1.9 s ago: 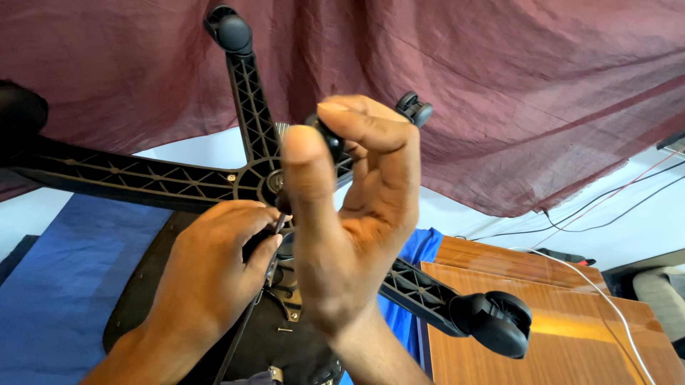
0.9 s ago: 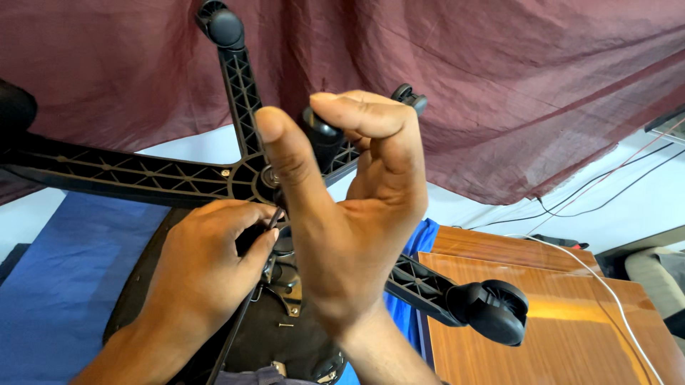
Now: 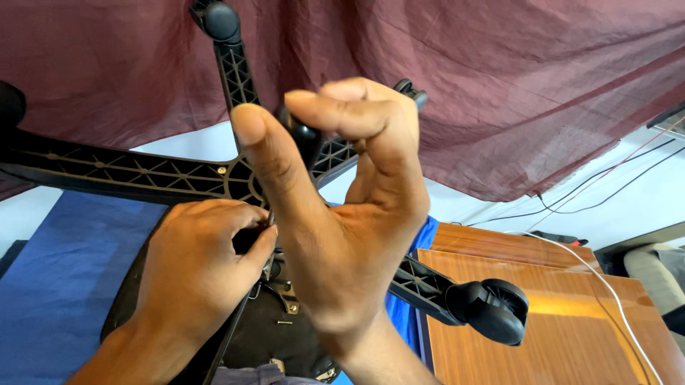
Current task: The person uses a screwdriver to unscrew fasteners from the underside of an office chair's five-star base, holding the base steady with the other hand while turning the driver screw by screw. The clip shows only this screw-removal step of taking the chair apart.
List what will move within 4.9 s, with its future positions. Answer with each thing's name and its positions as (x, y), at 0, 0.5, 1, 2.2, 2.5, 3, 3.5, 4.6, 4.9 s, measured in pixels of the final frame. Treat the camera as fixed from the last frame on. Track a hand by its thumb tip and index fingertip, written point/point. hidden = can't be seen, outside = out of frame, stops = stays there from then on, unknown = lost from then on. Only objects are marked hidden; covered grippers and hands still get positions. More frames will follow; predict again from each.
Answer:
black-handled screwdriver: (304, 144) (310, 147) (306, 145) (275, 160) (307, 143) (307, 176) (276, 184) (301, 138) (310, 133)
left hand: (275, 234)/(264, 223) (272, 235)/(264, 220) (273, 235)/(264, 219) (270, 234)/(261, 222) (264, 238)/(257, 202) (270, 243)/(253, 201) (263, 221)/(262, 204) (260, 233)/(261, 210) (264, 239)/(262, 222)
right hand: (260, 128)/(296, 120) (265, 107)/(294, 120) (264, 112)/(290, 117) (287, 119)/(311, 105) (274, 124)/(317, 103) (334, 121)/(374, 103) (284, 135)/(331, 119) (250, 111)/(293, 110) (254, 100)/(301, 103)

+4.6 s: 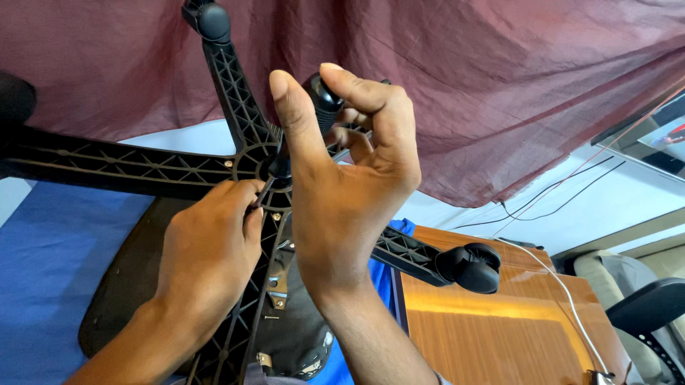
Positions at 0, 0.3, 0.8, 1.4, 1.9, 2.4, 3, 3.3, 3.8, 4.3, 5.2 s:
black-handled screwdriver: (319, 112) (324, 110) (281, 135) (285, 132) (281, 136) (281, 157) (277, 134) (277, 144) (282, 147) (283, 154) (282, 130)
left hand: (262, 209)/(262, 190) (265, 215)/(262, 201) (265, 215)/(260, 201) (265, 217)/(260, 201) (264, 217)/(258, 199) (267, 216)/(261, 208) (260, 215)/(258, 193) (261, 217)/(259, 190) (260, 218)/(261, 191) (260, 216)/(259, 195) (262, 216)/(258, 200)
right hand: (282, 87)/(314, 90) (283, 81)/(319, 85) (284, 77)/(306, 63) (300, 78)/(305, 63) (288, 86)/(297, 66) (271, 91)/(289, 91) (292, 71)/(300, 70) (285, 87)/(300, 83) (292, 102)/(315, 95) (288, 104)/(311, 92) (298, 115)/(306, 96)

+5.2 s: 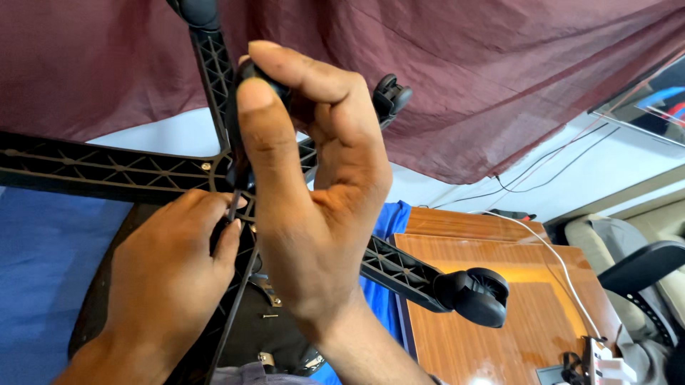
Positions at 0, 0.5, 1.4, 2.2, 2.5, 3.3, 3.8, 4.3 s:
black-handled screwdriver: (238, 139) (255, 131) (247, 144) (250, 162) (264, 140) (259, 148) (253, 146) (272, 140)
right hand: (254, 120)/(265, 95) (284, 110)/(275, 91) (251, 106)/(257, 84) (260, 120)/(278, 102) (286, 105)/(286, 90) (267, 124)/(276, 102) (267, 122)/(267, 100) (291, 105)/(298, 84)

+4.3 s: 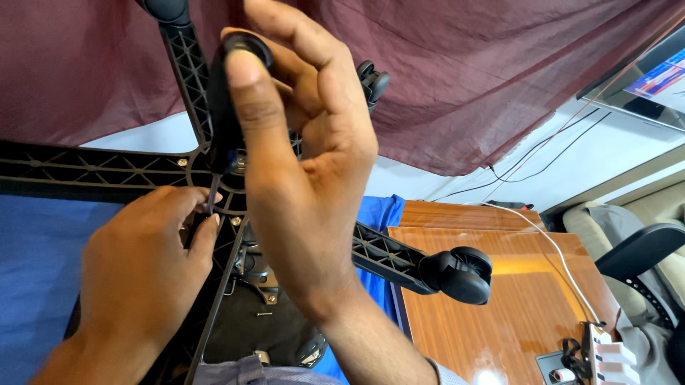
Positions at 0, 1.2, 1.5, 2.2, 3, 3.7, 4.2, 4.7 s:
black-handled screwdriver: (225, 120) (237, 90) (223, 118) (238, 91) (211, 119) (210, 142) (213, 144) (216, 128)
right hand: (239, 81)/(248, 61) (202, 91)/(223, 58) (200, 81)/(229, 60) (210, 105)/(231, 84) (217, 92)/(231, 78) (209, 86)/(224, 68) (213, 90)/(226, 71) (227, 97)/(235, 75)

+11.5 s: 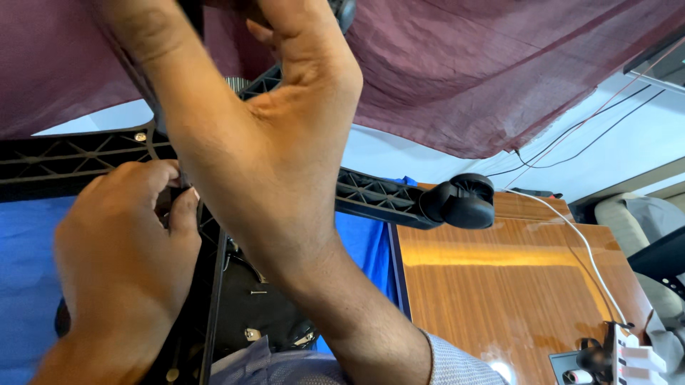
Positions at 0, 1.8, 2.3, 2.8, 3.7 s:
black-handled screwdriver: hidden hidden hidden (62, 35) (63, 66)
left hand: (193, 198)/(178, 180) (189, 184)/(188, 166) (192, 187)/(192, 170) (200, 204)/(194, 186) (187, 205)/(185, 183)

